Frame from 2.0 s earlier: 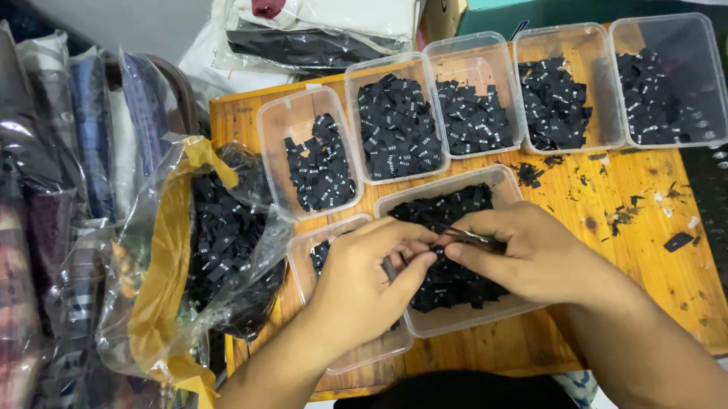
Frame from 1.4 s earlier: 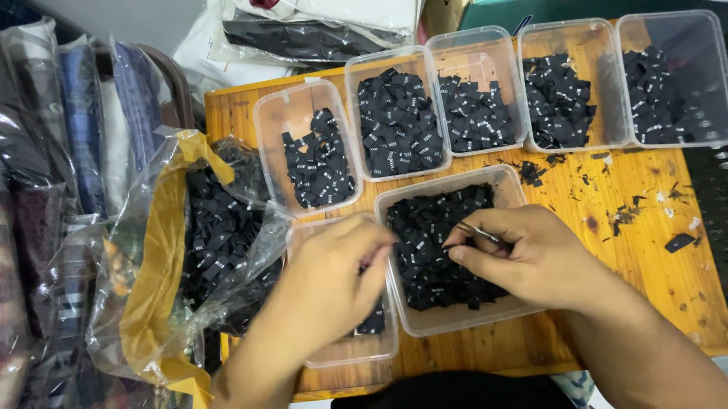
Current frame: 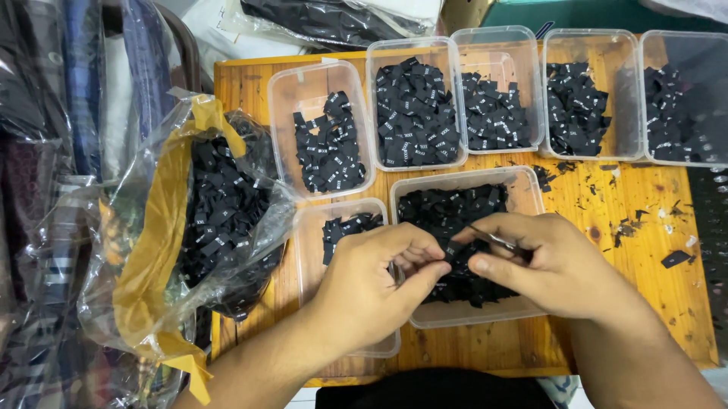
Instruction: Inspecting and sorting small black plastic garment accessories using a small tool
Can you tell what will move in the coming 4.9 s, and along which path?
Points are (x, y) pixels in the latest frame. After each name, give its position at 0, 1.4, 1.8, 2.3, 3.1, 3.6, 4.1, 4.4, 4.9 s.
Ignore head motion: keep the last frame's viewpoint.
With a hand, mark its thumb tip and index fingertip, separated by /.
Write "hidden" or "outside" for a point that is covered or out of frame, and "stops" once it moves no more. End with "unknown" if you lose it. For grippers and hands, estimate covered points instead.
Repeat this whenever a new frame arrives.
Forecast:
metal thread snips: (498, 242) (459, 240) (408, 222) (503, 224) (710, 230) outside outside (548, 198) (522, 150)
large square clear tub of black labels: (469, 247) (496, 240) (490, 240) (493, 242) (493, 242) (493, 242) (493, 242) (462, 234) (470, 215)
small rectangular clear tub of black labels: (347, 276) (347, 276) (347, 276) (341, 314) (517, 202) (648, 208) stops
small black size label: (450, 251) (380, 230) (364, 221) (328, 197) (332, 202) (438, 224) (447, 198) (453, 182) (462, 157)
left hand: (447, 267)/(441, 264) (376, 243)/(368, 223) (362, 234)/(360, 216) (325, 209)/(321, 194) (336, 208)/(332, 199) (438, 232)/(437, 220) (484, 232)/(488, 234) (441, 235)/(449, 227) (455, 175)/(454, 164)
right hand: (472, 264)/(458, 244) (448, 256)/(457, 239) (422, 234)/(404, 218) (390, 238)/(394, 238) (635, 209)/(645, 215) outside outside (513, 176)/(505, 196) (478, 134)/(466, 130)

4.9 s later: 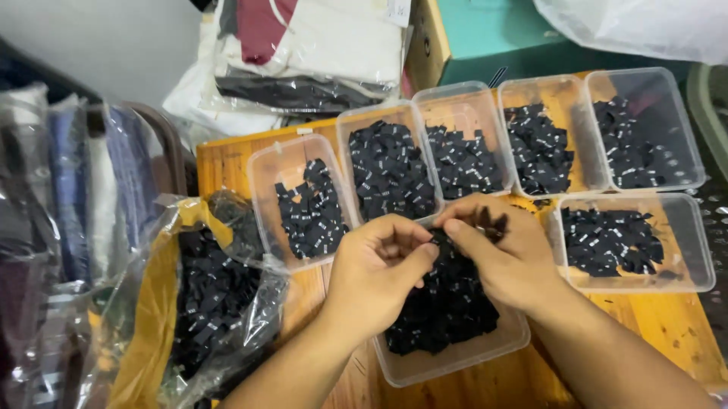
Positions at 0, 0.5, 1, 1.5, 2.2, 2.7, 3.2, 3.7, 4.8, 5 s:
metal thread snips: (493, 224) (498, 241) (503, 245) (508, 239) (461, 244) (448, 242) (446, 245) (447, 246) (492, 240) (498, 229)
small black size label: (438, 234) (445, 241) (455, 252) (456, 255) (429, 236) (437, 237) (438, 241) (440, 242) (448, 261) (459, 259)
left hand: (434, 252)/(432, 240) (443, 254)/(442, 249) (451, 259)/(451, 254) (440, 256)/(449, 248) (422, 241)/(425, 235) (428, 242)/(433, 235) (432, 246)/(432, 240) (433, 246)/(433, 242) (456, 268)/(453, 224) (455, 268)/(453, 242)
right hand: (449, 211)/(438, 209) (463, 234)/(454, 236) (475, 255)/(467, 244) (473, 253)/(475, 254) (473, 257)/(456, 263) (455, 260)/(450, 263) (456, 263)/(458, 270) (459, 261)/(461, 273) (463, 256)/(465, 259) (472, 247)/(473, 252)

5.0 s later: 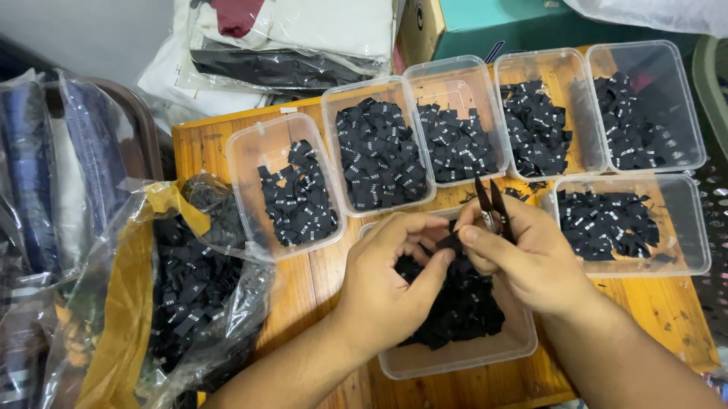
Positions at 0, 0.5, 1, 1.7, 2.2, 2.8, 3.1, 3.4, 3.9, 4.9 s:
metal thread snips: (493, 210) (489, 210) (497, 217) (448, 224) (438, 229) (439, 234) (440, 233) (442, 229) (441, 234) (440, 235)
small black size label: (450, 242) (449, 243) (448, 239) (434, 227) (431, 231) stops
left hand: (446, 252)/(445, 224) (435, 255)/(420, 260) (450, 250)/(450, 229) (427, 234)/(428, 224) (426, 235)/(426, 231) (426, 237)/(426, 235) (426, 238)/(426, 236) (428, 236)/(430, 235) (427, 237)/(429, 238) (429, 240)/(431, 246)
right hand: (465, 230)/(465, 234) (464, 234)/(456, 232) (464, 240)/(460, 231) (463, 239)/(455, 256) (454, 246)/(463, 261) (453, 247)/(459, 262) (454, 245)/(460, 261) (458, 240)/(460, 260) (453, 246)/(458, 259) (452, 246)/(458, 261)

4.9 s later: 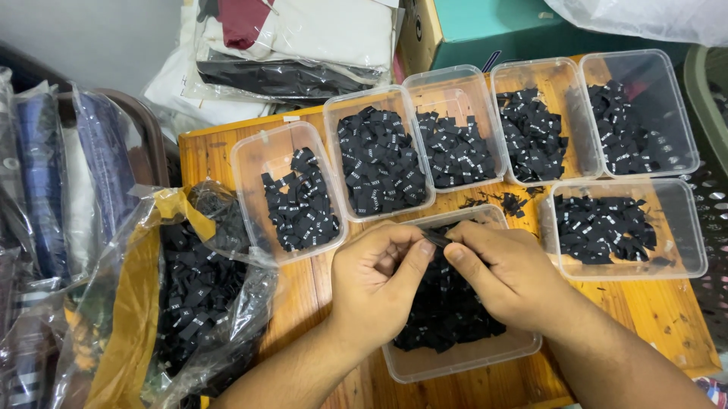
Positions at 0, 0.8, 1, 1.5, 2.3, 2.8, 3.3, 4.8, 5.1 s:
metal thread snips: (438, 239) (463, 214) (465, 214) (473, 221) (483, 226) (496, 228) (499, 223) (479, 235) (448, 237)
small black size label: (431, 239) (428, 231) (429, 223) hidden hidden hidden hidden hidden hidden
left hand: (427, 244)/(429, 249) (422, 243)/(411, 226) (418, 241)/(428, 232) (376, 217)/(397, 180) (329, 212)/(332, 183) (428, 292)/(456, 268) (453, 271)/(458, 265) (437, 250)/(438, 231) (430, 246)/(432, 239)
right hand: (450, 249)/(456, 265) (478, 228)/(465, 252) (480, 226)/(465, 252) (492, 237)/(464, 256) (504, 234)/(470, 256) (512, 239)/(478, 251) (519, 237)/(482, 248) (494, 254)/(456, 243) (466, 253)/(449, 261)

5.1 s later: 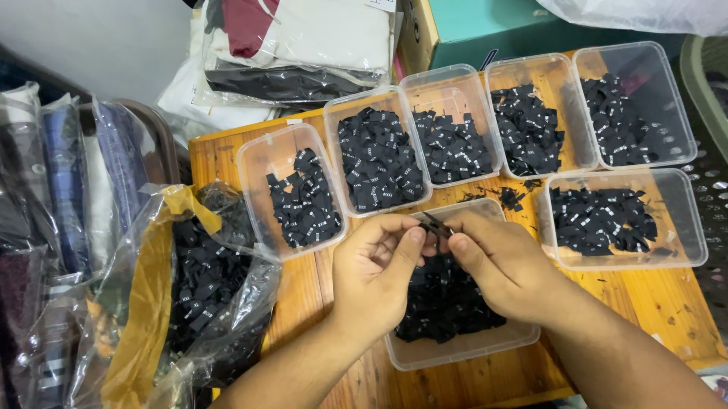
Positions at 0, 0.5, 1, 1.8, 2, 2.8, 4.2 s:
metal thread snips: (438, 226) (431, 234) (429, 236) (431, 236) (431, 235) (432, 237) (457, 210)
right hand: (454, 241)/(441, 250) (446, 249)/(439, 249) (445, 250)/(440, 254) (447, 250)/(442, 254) (448, 250)/(445, 254) (448, 248)/(447, 255) (473, 223)/(460, 243)

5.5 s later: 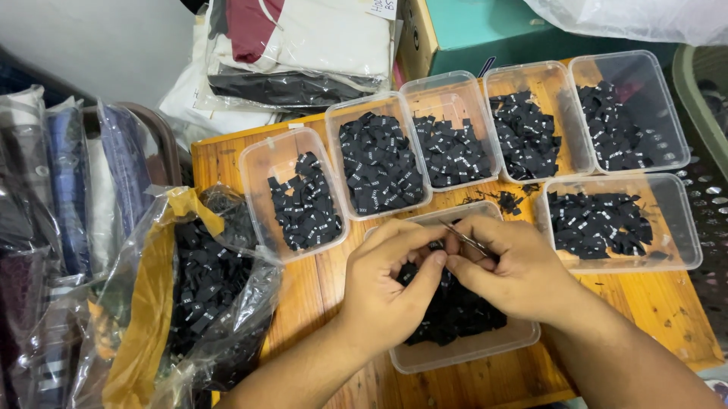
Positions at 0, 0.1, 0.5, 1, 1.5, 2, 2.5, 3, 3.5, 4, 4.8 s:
metal thread snips: (469, 241) (472, 243) (479, 230) (479, 232) (463, 219) (437, 231) (436, 232) (436, 232) (436, 233) (435, 234) (453, 220)
small black size label: (441, 245) (444, 249) (442, 242) (447, 245) (438, 234) (427, 228) (428, 231) (428, 232) (429, 233) (428, 233) (439, 232)
left hand: (439, 252)/(446, 231) (438, 252)/(449, 245) (436, 247)/(429, 239) (444, 252)/(433, 243) (431, 240)/(433, 237) (424, 233)/(424, 230) (422, 237)/(422, 231) (424, 237)/(424, 233) stops
right hand: (448, 260)/(457, 260) (449, 259)/(456, 257) (453, 250)/(456, 248) (456, 250)/(461, 255) (472, 234)/(451, 245) (454, 248)/(455, 264) (453, 249)/(451, 260) (452, 248)/(455, 262) (450, 248)/(455, 262) (449, 248)/(460, 264) (468, 235)/(451, 250)

